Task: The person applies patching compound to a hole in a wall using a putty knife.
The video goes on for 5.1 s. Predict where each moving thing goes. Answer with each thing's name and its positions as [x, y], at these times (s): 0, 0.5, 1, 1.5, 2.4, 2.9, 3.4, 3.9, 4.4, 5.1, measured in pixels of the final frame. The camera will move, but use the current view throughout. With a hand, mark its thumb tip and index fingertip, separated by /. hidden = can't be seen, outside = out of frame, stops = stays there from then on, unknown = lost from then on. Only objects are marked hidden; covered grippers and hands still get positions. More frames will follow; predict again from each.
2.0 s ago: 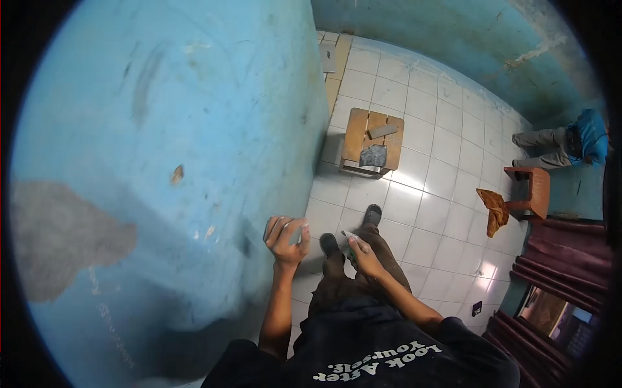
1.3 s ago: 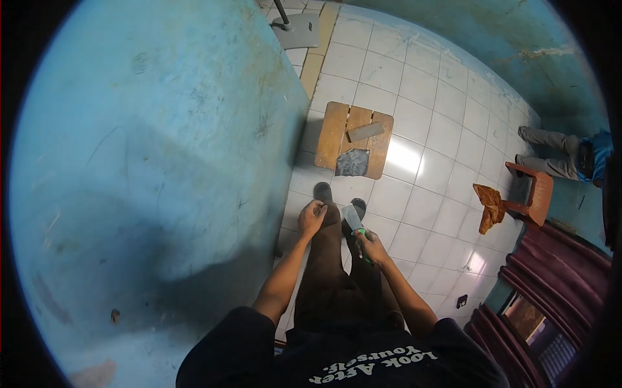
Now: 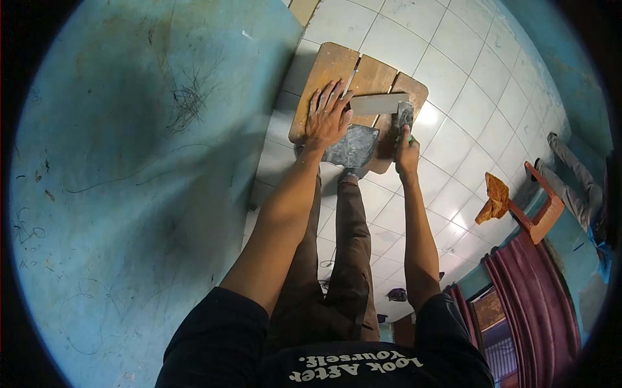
putty knife with green handle: [404, 126] [390, 126] [391, 128] [409, 119] [401, 122] [391, 129] [397, 122] [405, 118] [392, 123] [391, 124]
left hand: [350, 111]/[351, 92] [349, 111]/[349, 91] [348, 111]/[348, 91] [348, 113]/[348, 94] [356, 123]/[348, 90] [355, 118]/[348, 92] stops
right hand: [398, 127]/[390, 146] [393, 124]/[395, 147] [393, 127]/[402, 148] [405, 126]/[410, 141] [402, 130]/[409, 112] [395, 145]/[395, 130] [398, 137]/[402, 132] [404, 138]/[405, 135] [398, 135]/[402, 133] [401, 134]/[403, 125]

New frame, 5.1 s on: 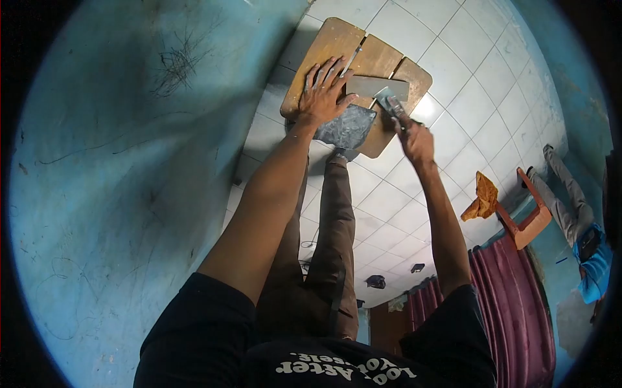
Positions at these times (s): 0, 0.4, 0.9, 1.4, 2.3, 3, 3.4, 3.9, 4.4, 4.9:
putty knife with green handle: [394, 109] [411, 108] [386, 111] [402, 108] [440, 107] [407, 107] [398, 107] [412, 111] [390, 115] [380, 113]
right hand: [403, 120]/[405, 111] [406, 121]/[408, 117] [398, 118]/[401, 111] [398, 125]/[406, 131] [429, 117]/[431, 108] [394, 126]/[396, 116] [391, 124]/[393, 119] [398, 126]/[401, 122] [398, 124]/[402, 123] [393, 125]/[396, 116]

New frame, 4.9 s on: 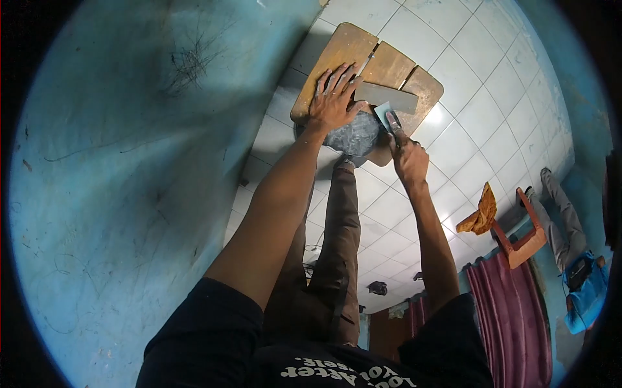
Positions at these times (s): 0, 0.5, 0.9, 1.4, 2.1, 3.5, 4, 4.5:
putty knife with green handle: [391, 123] [412, 116] [410, 122] [416, 117] [388, 121] [393, 120] [408, 119] [406, 121]
right hand: [402, 136]/[406, 127] [400, 135]/[406, 130] [406, 138]/[411, 135] [407, 133]/[411, 130] [400, 135]/[404, 132] [408, 143]/[407, 133] [409, 145]/[406, 147] [410, 139]/[410, 136]

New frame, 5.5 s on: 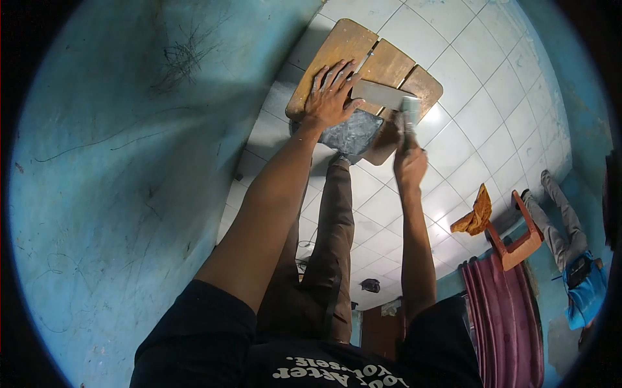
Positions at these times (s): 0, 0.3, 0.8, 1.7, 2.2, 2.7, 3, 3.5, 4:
putty knife with green handle: [410, 119] [382, 123] [412, 120] [379, 121] [410, 122] [372, 119] [409, 121] [372, 122] [400, 118]
left hand: [361, 101]/[358, 75] [363, 103]/[356, 78] [358, 99]/[355, 86] [329, 80]/[323, 55] stops
right hand: [395, 145]/[397, 138] [391, 138]/[393, 135] [398, 139]/[399, 137] [388, 141]/[390, 132] [389, 140]/[391, 135] [382, 134]/[385, 131] [383, 140]/[386, 139] [382, 135]/[383, 130] [380, 141]/[384, 136]

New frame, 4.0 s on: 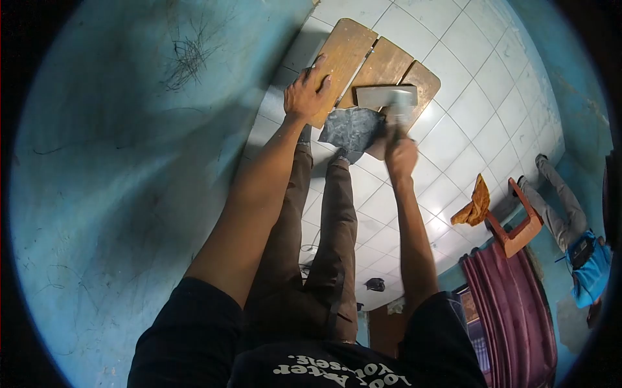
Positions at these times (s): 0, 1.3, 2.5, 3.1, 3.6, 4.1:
putty knife with green handle: [400, 114] [394, 113] [373, 118] [380, 118] [390, 120] [406, 114]

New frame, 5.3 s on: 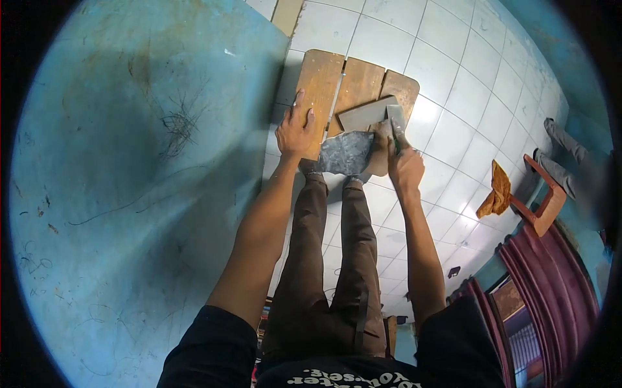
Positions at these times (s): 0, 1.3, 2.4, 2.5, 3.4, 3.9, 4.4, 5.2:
putty knife with green handle: [398, 127] [386, 128] [380, 131] [361, 138] [376, 136] [385, 128] [396, 123] [392, 126]
right hand: [381, 152]/[387, 160] [369, 151]/[374, 146] [372, 149]/[377, 149] [370, 153]/[375, 150] [380, 143]/[378, 153] [392, 123]/[387, 146] [390, 122]/[387, 141] [394, 126]/[396, 143]

